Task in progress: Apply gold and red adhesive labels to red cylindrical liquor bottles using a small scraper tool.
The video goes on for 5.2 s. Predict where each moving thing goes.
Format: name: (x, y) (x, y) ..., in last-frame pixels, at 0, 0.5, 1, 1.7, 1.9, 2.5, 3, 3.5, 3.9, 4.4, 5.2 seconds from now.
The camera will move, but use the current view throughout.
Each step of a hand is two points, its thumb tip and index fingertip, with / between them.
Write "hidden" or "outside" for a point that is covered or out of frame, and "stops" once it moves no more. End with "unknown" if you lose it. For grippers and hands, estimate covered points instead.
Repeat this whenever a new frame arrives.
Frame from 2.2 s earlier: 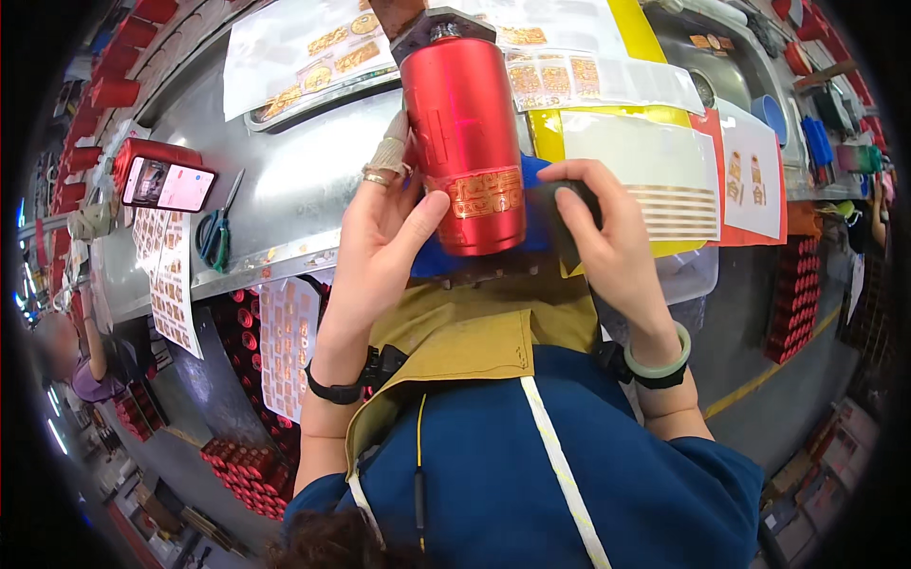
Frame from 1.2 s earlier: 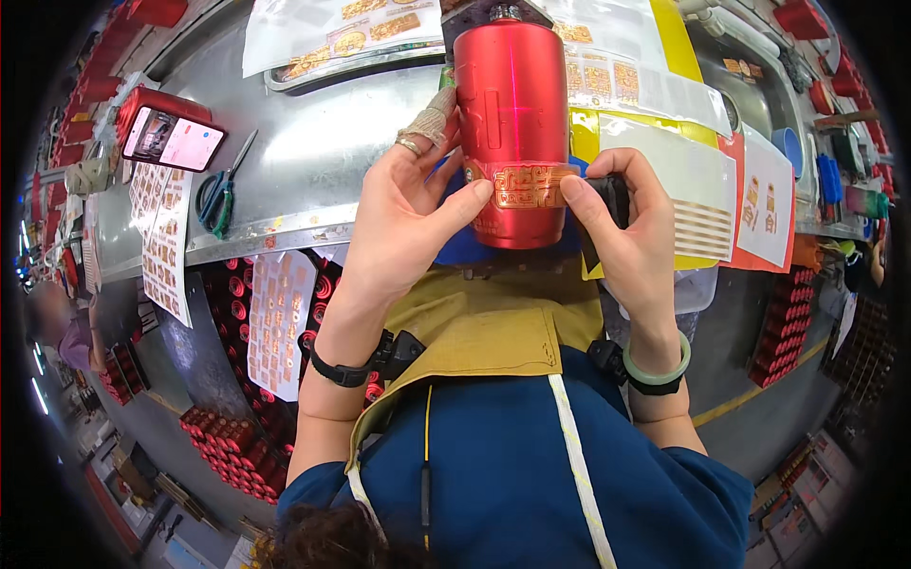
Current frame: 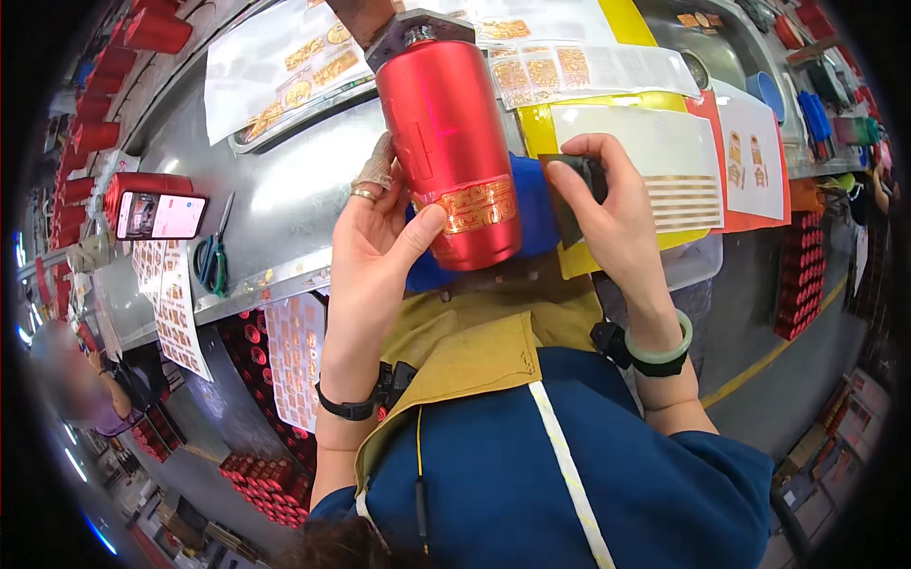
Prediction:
small dark scraper: (572, 191) (565, 197) (579, 162) (548, 222) (545, 224) (556, 195) (554, 193) (552, 174) (561, 167) (526, 186) (555, 201)
left hand: (446, 209)/(405, 134) (442, 208)/(401, 137) (439, 212)/(381, 145) (446, 206)/(388, 133) unknown
right hand: (550, 171)/(566, 157) (558, 184)/(562, 159) (579, 148)/(576, 125) (549, 205)/(539, 195) (537, 203)/(533, 194) (508, 187)/(534, 172) (505, 189)/(530, 174) (553, 160)/(555, 140) (568, 152)/(566, 131) (540, 177)/(528, 135) (563, 183)/(551, 151)

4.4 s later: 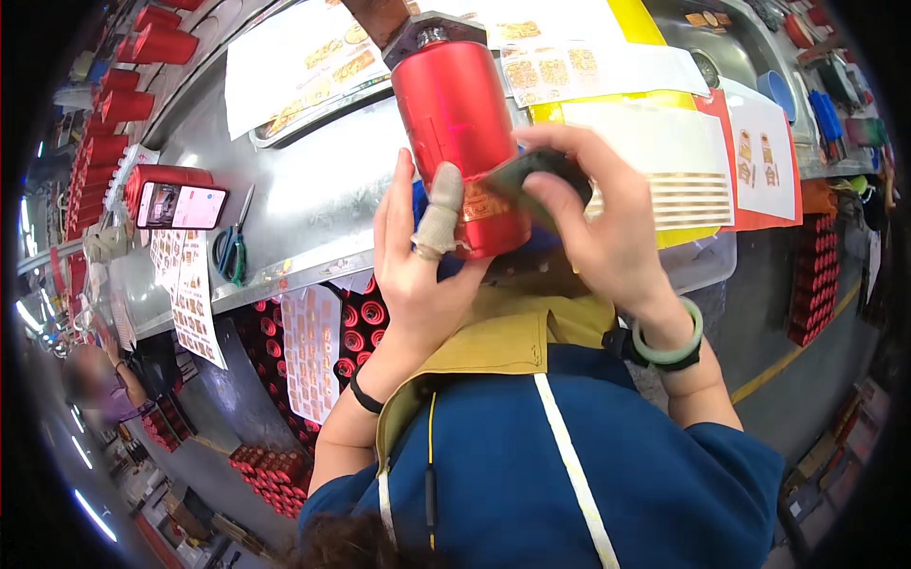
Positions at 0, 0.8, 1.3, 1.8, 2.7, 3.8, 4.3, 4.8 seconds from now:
small dark scraper: (534, 179) (563, 194) (561, 207) (547, 207) (547, 207) (576, 205) (589, 178) (519, 136)
left hand: (482, 239)/(452, 169) (492, 200)/(424, 112) (500, 193)/(431, 112) (495, 197)/(427, 103) (501, 202)/(426, 105) (487, 250)/(503, 233) (487, 233)/(461, 163) (479, 235)/(409, 154)
right hand: (548, 170)/(535, 130) (570, 177)/(558, 147) (508, 221)/(531, 189) (505, 222)/(520, 195) (507, 223)/(520, 196) (548, 186)/(540, 185) (560, 159)/(559, 159) (541, 152)/(507, 122)

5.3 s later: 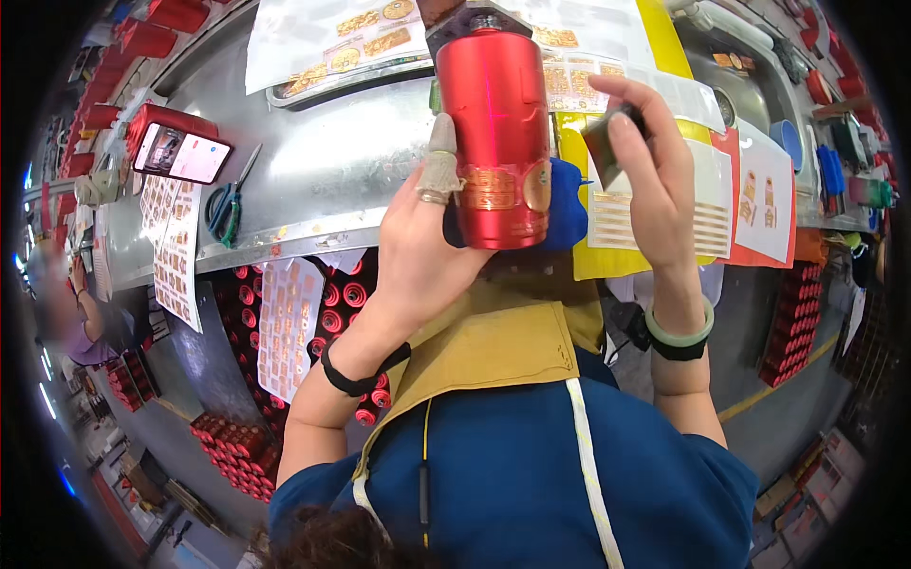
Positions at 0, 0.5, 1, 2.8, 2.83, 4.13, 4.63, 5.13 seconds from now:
small dark scraper: (608, 142) (565, 200) (559, 205) (591, 177) stops
left hand: (509, 229)/(460, 128) (462, 193)/(448, 119) (471, 199)/(423, 123) (455, 191)/(435, 138) (455, 191)/(435, 138) (459, 191)/(435, 138) (451, 183)/(427, 135) (457, 177)/(449, 126)
right hand: (593, 138)/(595, 86) (508, 230)/(551, 108) (504, 236)/(549, 104) (531, 193)/(540, 116) (532, 193)/(541, 116) (518, 187)/(541, 120) (520, 186)/(545, 117) (521, 185)/(550, 115)

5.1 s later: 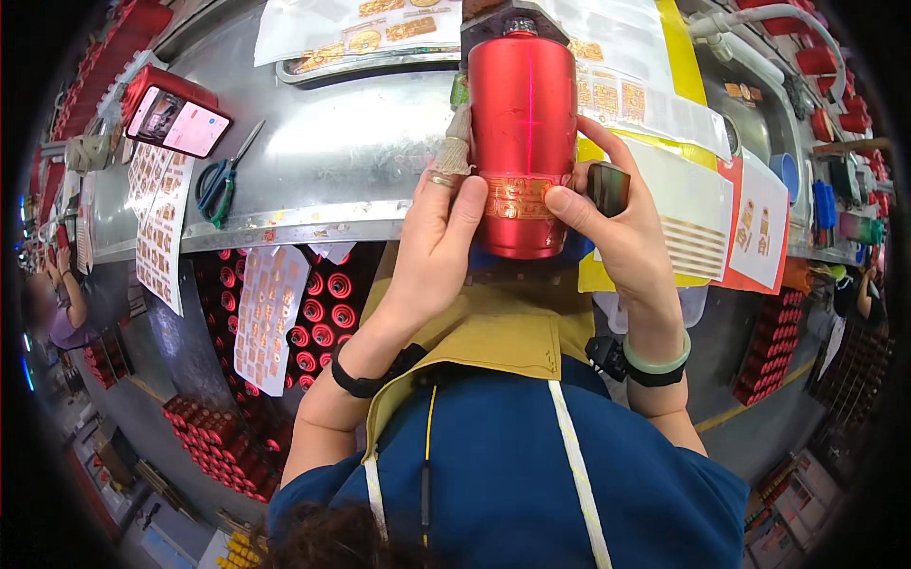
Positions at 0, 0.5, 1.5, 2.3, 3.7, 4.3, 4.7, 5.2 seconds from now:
small dark scraper: (608, 188) (608, 188) (612, 190) (595, 181) (594, 181) (590, 181) (589, 181) (605, 180)
left hand: (478, 179)/(472, 126) (478, 175)/(459, 117) (494, 231)/(491, 156) (517, 228)/(469, 121) (523, 225)/(471, 111) (522, 223)/(469, 101) (526, 225)/(477, 111) (509, 236)/(532, 173)
right hand: (543, 195)/(573, 127) (544, 196)/(573, 126) (558, 185)/(571, 131) (529, 200)/(567, 116) (530, 207)/(566, 115) (528, 206)/(567, 111) (527, 205)/(562, 109) (554, 186)/(568, 118)

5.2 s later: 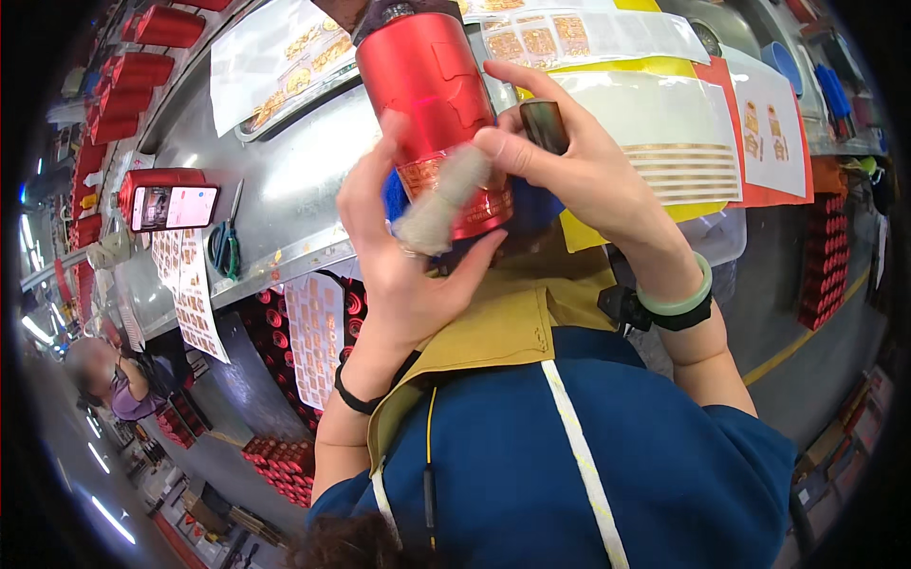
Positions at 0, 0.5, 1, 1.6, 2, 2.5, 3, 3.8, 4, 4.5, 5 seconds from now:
small dark scraper: (542, 127) (586, 137) (585, 143) (592, 144) (580, 136) (602, 136) (591, 137) (478, 151) (487, 120) (467, 118) (503, 49)
left hand: (465, 217)/(444, 150) (449, 221)/(444, 213) (493, 213)/(506, 199) (461, 215)/(395, 149) (484, 224)/(467, 150) (472, 229)/(456, 187) (455, 224)/(456, 175) (458, 220)/(408, 144) (451, 219)/(397, 144) (450, 217)/(398, 141) (455, 218)/(440, 135)
right hand: (472, 155)/(490, 77) (535, 111)/(518, 92) (541, 108)/(517, 96) (550, 106)/(519, 98) (533, 104)/(508, 96) (566, 99)/(534, 95) (548, 104)/(521, 96) (514, 136)/(464, 117) (522, 111)/(470, 88) (509, 135)/(466, 118) (526, 56)/(485, 29)

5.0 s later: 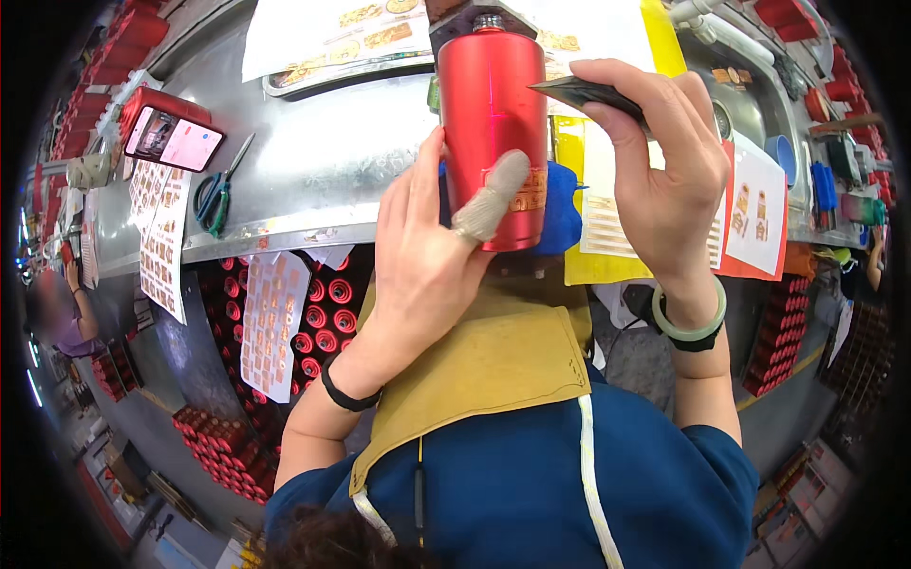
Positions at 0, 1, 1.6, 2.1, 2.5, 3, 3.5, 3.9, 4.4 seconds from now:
small dark scraper: (587, 97) (540, 184) (473, 225) (505, 143) (507, 135) (535, 107) (640, 158) (616, 183) (581, 209)
left hand: (470, 230)/(492, 150) (481, 193)/(443, 107) (367, 193)/(440, 112) (483, 238)/(435, 136) (461, 233)/(430, 134) (457, 231)/(452, 150) (483, 241)/(512, 196) (491, 255)/(477, 179) (458, 227)/(452, 156)
right hand: (599, 108)/(583, 75) (570, 218)/(549, 199) (519, 236)/(496, 210) (521, 165)/(509, 137) (525, 162)/(518, 141) (555, 131)/(544, 112) (635, 161)/(670, 138) (619, 183)/(647, 156) (588, 195)/(589, 171)

